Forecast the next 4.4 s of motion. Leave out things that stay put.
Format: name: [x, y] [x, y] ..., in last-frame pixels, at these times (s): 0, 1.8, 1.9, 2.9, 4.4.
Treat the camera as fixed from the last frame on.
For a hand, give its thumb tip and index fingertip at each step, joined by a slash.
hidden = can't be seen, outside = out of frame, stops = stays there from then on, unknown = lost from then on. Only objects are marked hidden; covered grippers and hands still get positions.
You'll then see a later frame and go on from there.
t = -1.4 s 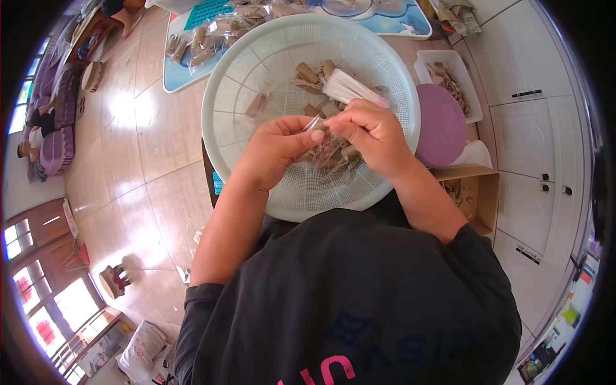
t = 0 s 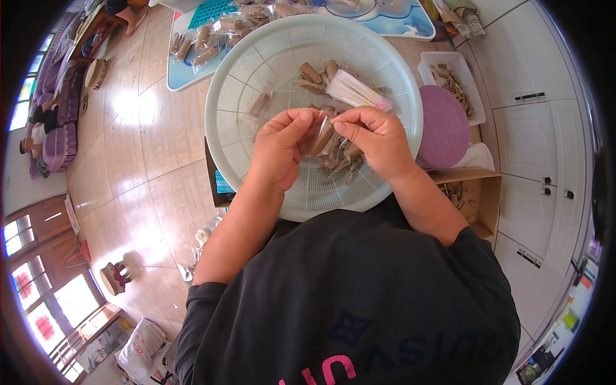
left hand: [306, 112]/[317, 112] [329, 127]/[332, 122] [329, 127]/[332, 123] [303, 122]/[308, 121] [312, 129]/[309, 126]
right hand: [340, 125]/[335, 124] [342, 109]/[344, 106] [351, 101]/[350, 99] [344, 118]/[337, 118] [339, 108]/[334, 121]

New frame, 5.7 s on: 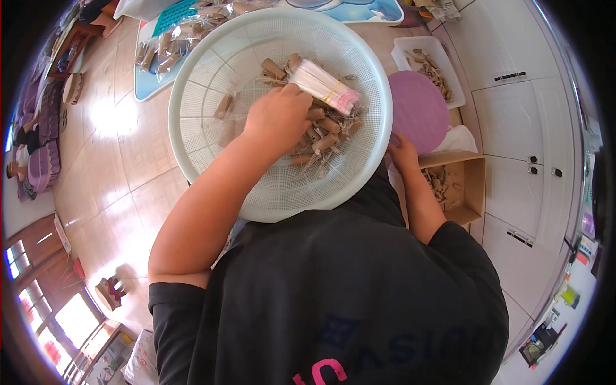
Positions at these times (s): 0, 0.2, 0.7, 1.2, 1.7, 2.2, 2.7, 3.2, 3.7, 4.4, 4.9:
brown tube with string: hidden [315, 114] [317, 121] [314, 106] [353, 153] [348, 136] [324, 145] [297, 156] [320, 160] [307, 132] [312, 123]
left hand: [305, 121]/[305, 109] [304, 125]/[302, 113] [309, 132]/[310, 116] [306, 117]/[303, 101] [301, 114]/[292, 86] [283, 110]/[284, 109] [307, 123]/[305, 106] [287, 111]/[293, 113] [320, 146]/[323, 121] [296, 127]/[300, 123] [296, 129]/[299, 116]
right hand: [389, 145]/[391, 137] [393, 143]/[398, 132] [361, 131]/[360, 114] [339, 122]/[337, 107] [336, 111]/[333, 108] [335, 114]/[332, 103] [326, 110]/[317, 104] [326, 112]/[309, 105] [347, 91]/[337, 93] [317, 138]/[310, 119] [327, 126]/[321, 110]

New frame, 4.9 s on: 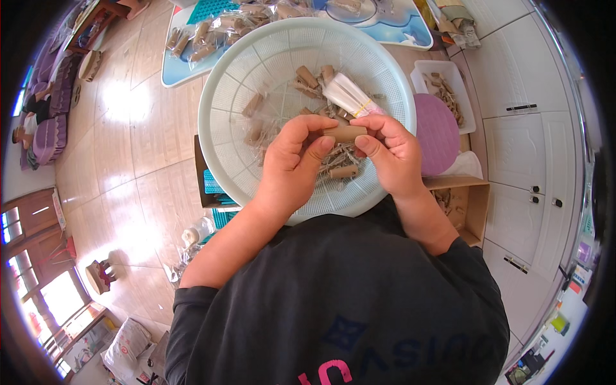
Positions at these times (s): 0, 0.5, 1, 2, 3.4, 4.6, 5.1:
brown tube with string: [345, 134] [348, 121] [355, 138] [375, 91] [339, 140] [313, 159] [317, 149]
small clear plastic bag: hidden hidden hidden [311, 83] [321, 160] [320, 163] [319, 146]
left hand: [330, 138]/[334, 126] [327, 116]/[338, 109] [344, 144]/[344, 124] [297, 76]/[294, 73] [330, 148]/[334, 144] [320, 137]/[329, 122] [316, 124]/[326, 121]
right hand: [359, 139]/[354, 122] [371, 125]/[351, 125] [369, 141]/[360, 127] [390, 97]/[383, 92] [353, 137]/[347, 127] [331, 146]/[337, 139] [341, 124]/[341, 110]

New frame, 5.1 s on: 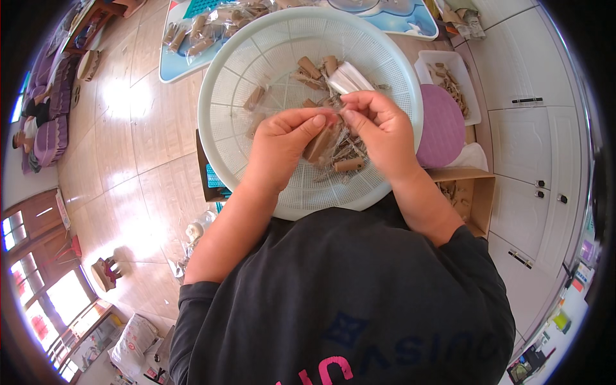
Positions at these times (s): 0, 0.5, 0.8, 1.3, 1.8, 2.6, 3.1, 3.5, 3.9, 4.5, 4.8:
brown tube with string: [320, 142] [329, 153] [315, 139] [323, 145] [319, 146] hidden hidden hidden hidden hidden hidden
small clear plastic bag: [322, 140] [329, 151] [316, 136] [323, 141] [320, 141] hidden hidden hidden hidden hidden hidden
brown tube with string: hidden hidden hidden hidden hidden [320, 126] [336, 114] [329, 112] [336, 118] [352, 116] [343, 107]
left hand: [319, 117]/[329, 113] [329, 130]/[336, 124] [308, 116]/[316, 107] [306, 117]/[314, 110] [299, 122]/[308, 121] [298, 96]/[284, 95] [317, 97]/[310, 83] [327, 123]/[310, 62] [342, 128]/[317, 61] [337, 133]/[335, 101] [328, 123]/[324, 100]
right hand: [345, 116]/[344, 102] [330, 110]/[338, 108] [407, 71]/[397, 74] [342, 113]/[335, 111] [344, 113]/[335, 114] [354, 101]/[350, 109] [352, 105]/[348, 103] [338, 117]/[334, 101] [351, 110]/[347, 103] [364, 113]/[360, 101] [364, 102]/[357, 84]

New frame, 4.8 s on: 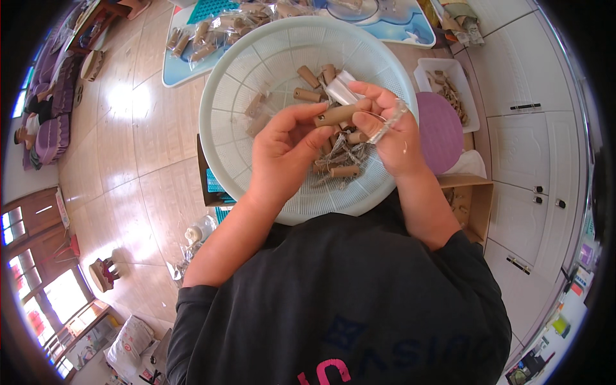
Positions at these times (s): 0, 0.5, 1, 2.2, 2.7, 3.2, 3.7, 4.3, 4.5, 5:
brown tube with string: [339, 115] [328, 114] hidden hidden [343, 125] [337, 131] [380, 93] [381, 90] [378, 92] [352, 106]
small clear plastic bag: hidden hidden hidden hidden hidden hidden hidden [312, 100] [318, 121] [326, 122]
bundle of clear plastic bags: [345, 90] [345, 90] [345, 90] [345, 90] [345, 90] [345, 90] [355, 101] [356, 101] [356, 100] [348, 91]
left hand: [324, 130]/[321, 108] [318, 125]/[309, 97] [326, 119]/[324, 108] [311, 119]/[316, 114] [347, 142]/[341, 115] [323, 123]/[331, 134] [340, 82]/[330, 68] [300, 86]/[297, 87] [301, 109]/[298, 114] [309, 123]/[306, 120]
right hand: [360, 110]/[353, 92] [378, 111]/[363, 106] [354, 117]/[348, 120] [353, 125]/[353, 116] [380, 102]/[365, 102] [356, 128]/[348, 116] [397, 98]/[387, 89] [396, 95]/[393, 86] [387, 103]/[392, 85] [369, 107]/[361, 99]

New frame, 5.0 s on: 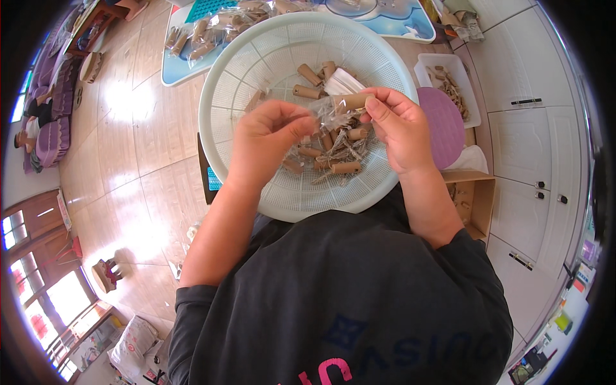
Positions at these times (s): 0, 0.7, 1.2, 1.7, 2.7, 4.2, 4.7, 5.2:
brown tube with string: [353, 101] [346, 122] [343, 120] [325, 161] [332, 150] [320, 145] [320, 147] [324, 155]
small clear plastic bag: [327, 117] [313, 135] [322, 134] [332, 161] [332, 150] [320, 144] [319, 146] [323, 152]
left hand: [309, 119]/[307, 117] [325, 142]/[322, 133] [332, 137]/[328, 126] [335, 145]/[343, 145] [328, 127]/[335, 121] [295, 131]/[306, 128] [295, 128]/[306, 125] [297, 132]/[306, 130]
right hand: [370, 102]/[362, 94] [362, 117]/[351, 105] [357, 121]/[347, 108] [349, 143]/[338, 129] [332, 114]/[333, 109] [345, 112]/[332, 119] [340, 123]/[335, 112] [346, 134]/[341, 131]

